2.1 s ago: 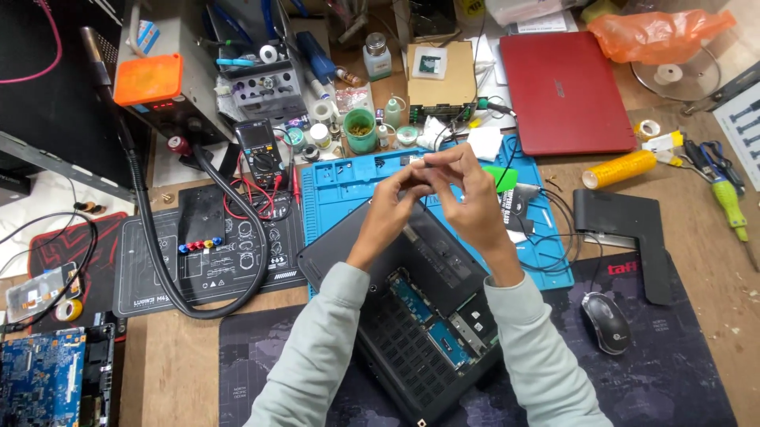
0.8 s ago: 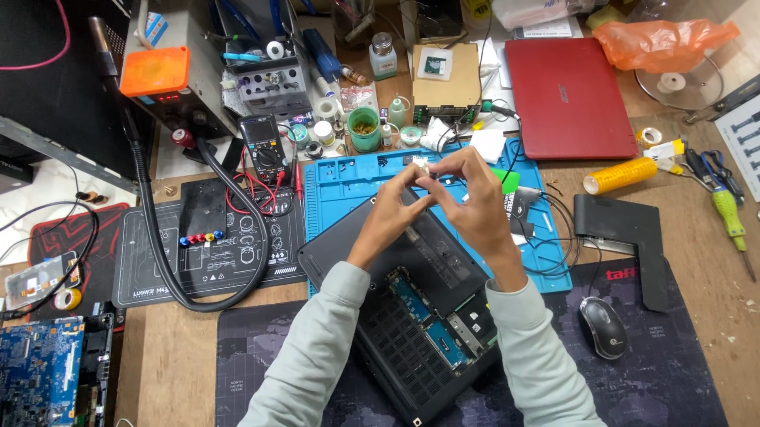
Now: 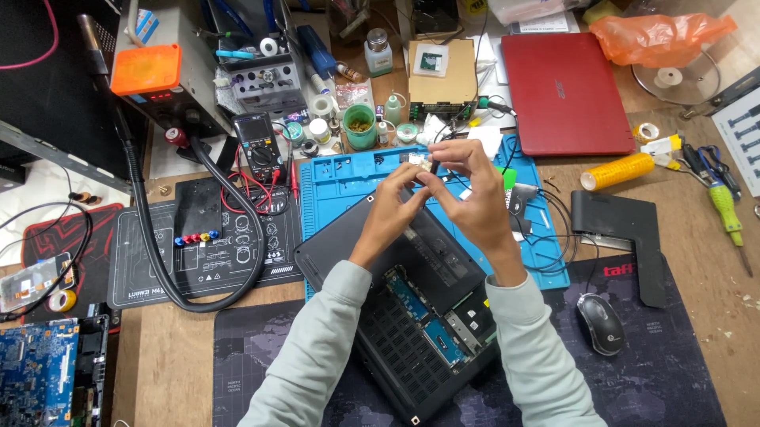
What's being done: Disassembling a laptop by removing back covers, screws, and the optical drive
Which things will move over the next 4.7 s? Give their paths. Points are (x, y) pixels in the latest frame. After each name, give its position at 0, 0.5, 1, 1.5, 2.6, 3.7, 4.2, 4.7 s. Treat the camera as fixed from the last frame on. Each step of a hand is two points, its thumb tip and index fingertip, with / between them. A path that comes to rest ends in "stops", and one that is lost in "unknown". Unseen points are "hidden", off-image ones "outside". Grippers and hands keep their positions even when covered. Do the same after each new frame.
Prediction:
black precision screwdriver: (432, 174) (429, 175) (431, 174) (425, 174) (446, 179) (434, 195) (434, 212) (435, 215)
left hand: (436, 185)/(436, 181) (433, 188)/(431, 183) (419, 212)/(415, 200) (414, 214)/(414, 207) (417, 216)/(414, 209) (319, 170)/(318, 166) (358, 207)/(358, 204) (343, 209)/(350, 209)
right hand: (422, 172)/(438, 154) (419, 174)/(434, 156) (429, 171)/(441, 150) (421, 177)/(430, 151) (455, 176)/(480, 150) (436, 193)/(453, 171) (437, 214)/(455, 200) (435, 216)/(453, 202)

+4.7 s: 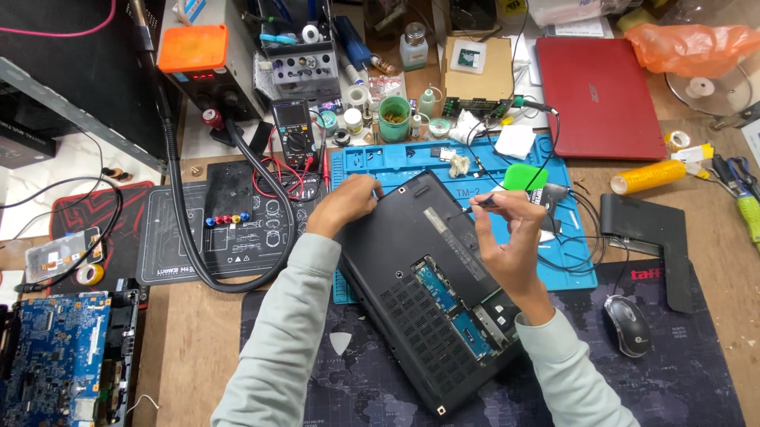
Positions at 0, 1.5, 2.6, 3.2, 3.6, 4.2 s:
black precision screwdriver: (477, 206) (457, 310) (453, 300) (456, 304) (464, 296) (451, 220)
silver optical drive with yellow label: hidden hidden hidden (382, 196) (374, 195) (363, 201)
left hand: (372, 200)/(379, 200) (381, 197)/(379, 205) (382, 197)/(379, 206) (376, 195)/(372, 201) (368, 185)/(368, 189) (345, 208)/(340, 191)
right hand: (477, 208)/(499, 194) (460, 324)/(455, 301) (455, 325)/(455, 299) (460, 323)/(456, 302) (471, 313)/(475, 307) (446, 222)/(452, 231)

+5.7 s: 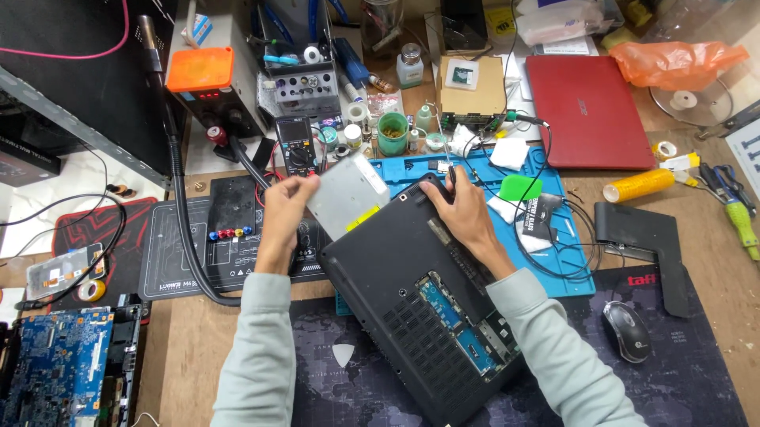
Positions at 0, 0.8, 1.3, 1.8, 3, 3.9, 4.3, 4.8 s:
black precision screwdriver: (450, 176) (441, 178) (451, 183) (473, 204) (688, 213) (685, 201) (558, 212) (491, 188)
silver optical drive with yellow label: (347, 198) (357, 211) (381, 218) (445, 223) (658, 230) (647, 240) stops
left hand: (318, 178)/(319, 185) (324, 191)/(326, 199) (353, 194)/(352, 204) (425, 201)/(423, 210) (547, 214)/(556, 232) (489, 219)/(492, 232) (389, 207)/(391, 209) (384, 216)/(386, 210)
right hand: (427, 182)/(449, 191) (419, 196)/(441, 199) (439, 203)/(453, 206) (433, 259)/(473, 226) (625, 243)/(682, 241) (668, 213)/(672, 227) (565, 224)/(549, 217) (477, 194)/(499, 157)

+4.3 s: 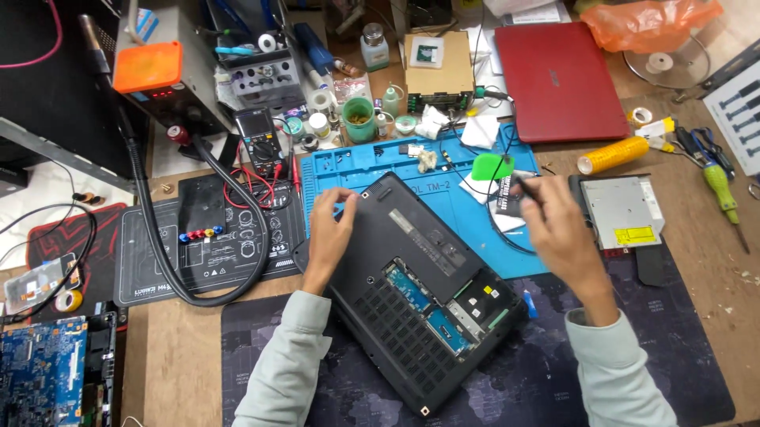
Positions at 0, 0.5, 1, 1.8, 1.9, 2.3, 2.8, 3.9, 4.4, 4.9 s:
black precision screwdriver: (522, 187) (446, 168) (373, 167) (362, 158) (364, 157) (358, 158) (363, 162) (354, 156) stops
left hand: (354, 195)/(358, 196) (354, 204)/(357, 198) (356, 206)/(358, 195) (356, 205)/(357, 195) (356, 204)/(357, 196) (355, 204)/(357, 196) (370, 198)/(367, 189) stops
right hand: (529, 199)/(514, 194) (434, 175)/(452, 135) (375, 165)/(386, 149) (350, 151)/(365, 138) (352, 150)/(368, 137) (351, 149)/(357, 139) (352, 153)/(368, 142) (346, 149)/(351, 136) (350, 151)/(352, 141) (354, 154)/(357, 141)

